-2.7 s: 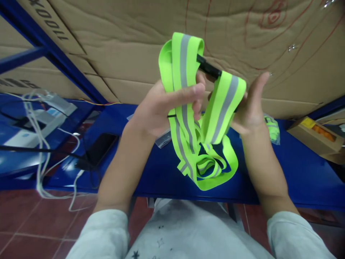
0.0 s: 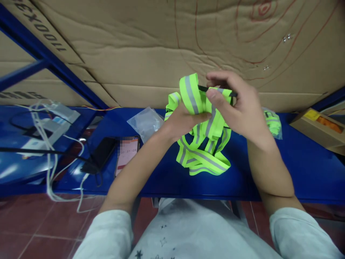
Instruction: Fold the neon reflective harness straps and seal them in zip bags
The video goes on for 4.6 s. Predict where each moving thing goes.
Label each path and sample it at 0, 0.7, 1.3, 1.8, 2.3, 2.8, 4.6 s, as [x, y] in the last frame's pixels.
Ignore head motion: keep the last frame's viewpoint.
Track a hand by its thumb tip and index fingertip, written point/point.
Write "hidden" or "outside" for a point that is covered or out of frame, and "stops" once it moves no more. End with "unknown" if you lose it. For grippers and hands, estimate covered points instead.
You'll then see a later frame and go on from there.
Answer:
neon reflective harness with black buckle: [205, 122] [205, 118] [206, 109] [204, 117] [162, 94] [132, 94] [206, 128]
left hand: [216, 117]/[216, 101] [211, 104]/[218, 103] [201, 101]/[220, 102] [220, 112]/[216, 100] [168, 65]/[162, 61] [97, 45]/[97, 43] [221, 132]/[222, 133]
right hand: [211, 89]/[207, 79] [212, 73]/[206, 87] [231, 73]/[218, 88] [208, 81]/[197, 93] [182, 133]/[191, 129] [217, 147]/[207, 148] [212, 139]/[205, 101]

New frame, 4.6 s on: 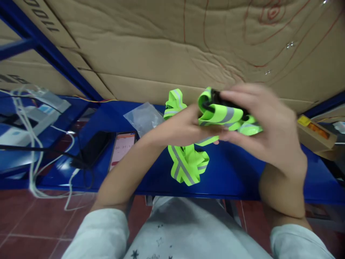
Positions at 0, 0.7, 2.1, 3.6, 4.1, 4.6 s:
neon reflective harness with black buckle: [213, 126] [214, 126] [216, 127] [236, 133] [211, 136] [205, 132]
left hand: [228, 131]/[228, 132] [229, 143]/[228, 141] [227, 143]/[229, 137] [236, 171]/[235, 169] unknown
right hand: [218, 137]/[216, 97] [225, 103]/[228, 111] [229, 97]/[226, 105] [259, 95]/[246, 103] [216, 112]/[210, 118] [209, 125]/[204, 105]

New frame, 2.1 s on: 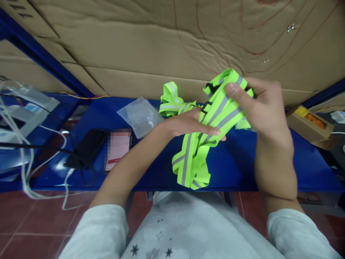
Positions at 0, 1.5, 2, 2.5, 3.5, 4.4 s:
neon reflective harness with black buckle: [213, 121] [233, 126] [207, 130] [202, 127] [229, 114] [229, 106]
left hand: [224, 137]/[226, 131] [233, 165]/[233, 163] unknown
right hand: [225, 88]/[222, 97] [257, 83]/[243, 93] [211, 104]/[206, 112] [205, 118]/[200, 98] [238, 88]/[237, 76] [236, 89]/[237, 87]

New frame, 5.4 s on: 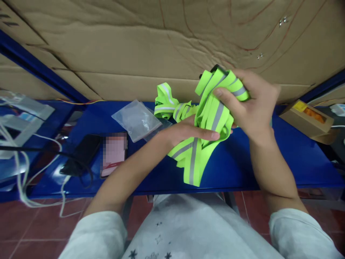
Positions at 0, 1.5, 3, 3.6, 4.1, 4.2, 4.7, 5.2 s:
neon reflective harness with black buckle: [213, 119] [199, 127] [203, 124] [197, 138] [210, 103] [210, 103] [209, 109] [200, 122]
left hand: [226, 141]/[231, 129] [212, 141]/[208, 132] [210, 155]/[213, 148] [198, 164]/[217, 161] [214, 124]/[211, 93] [215, 123]/[212, 98] [215, 126]/[213, 114] [204, 138]/[205, 130]
right hand: [217, 91]/[217, 76] [196, 125]/[191, 100] [208, 92]/[211, 96] [203, 150]/[181, 115] [209, 110]/[213, 77] [208, 106]/[210, 78] [209, 108]/[208, 80] [202, 119]/[195, 95]

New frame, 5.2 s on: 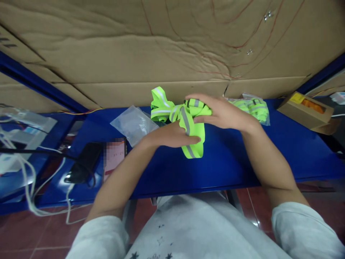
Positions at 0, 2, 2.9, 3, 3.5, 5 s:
neon reflective harness with black buckle: [194, 122] [184, 104] [188, 101] [187, 102] [188, 105] [193, 157]
left hand: [199, 138]/[200, 130] [195, 104]/[187, 85] [192, 102]/[180, 75] [188, 100]/[183, 76] [180, 99]/[181, 87] unknown
right hand: [194, 119]/[186, 97] [199, 85]/[173, 92] [190, 97]/[194, 89] [189, 100]/[191, 86] [179, 114]/[189, 88] [192, 168]/[187, 146]

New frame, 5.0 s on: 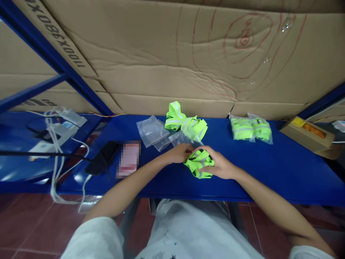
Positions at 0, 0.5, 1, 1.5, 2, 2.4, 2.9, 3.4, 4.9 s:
neon reflective harness with black buckle: [200, 163] [202, 167] [208, 175] [210, 154] [213, 145] [216, 142] [207, 161] [208, 158] [202, 161]
clear plastic zip bag: hidden [185, 140] [187, 152] [179, 151] [180, 150] [179, 150] [181, 157] [178, 149] [176, 158]
right hand: [199, 173]/[195, 153] [199, 169]/[196, 152] [207, 180]/[194, 163] [208, 151]/[207, 142] [209, 143]/[208, 139] [215, 138]/[214, 136] [202, 158]/[202, 151] [203, 155]/[206, 144] [201, 155]/[198, 153]

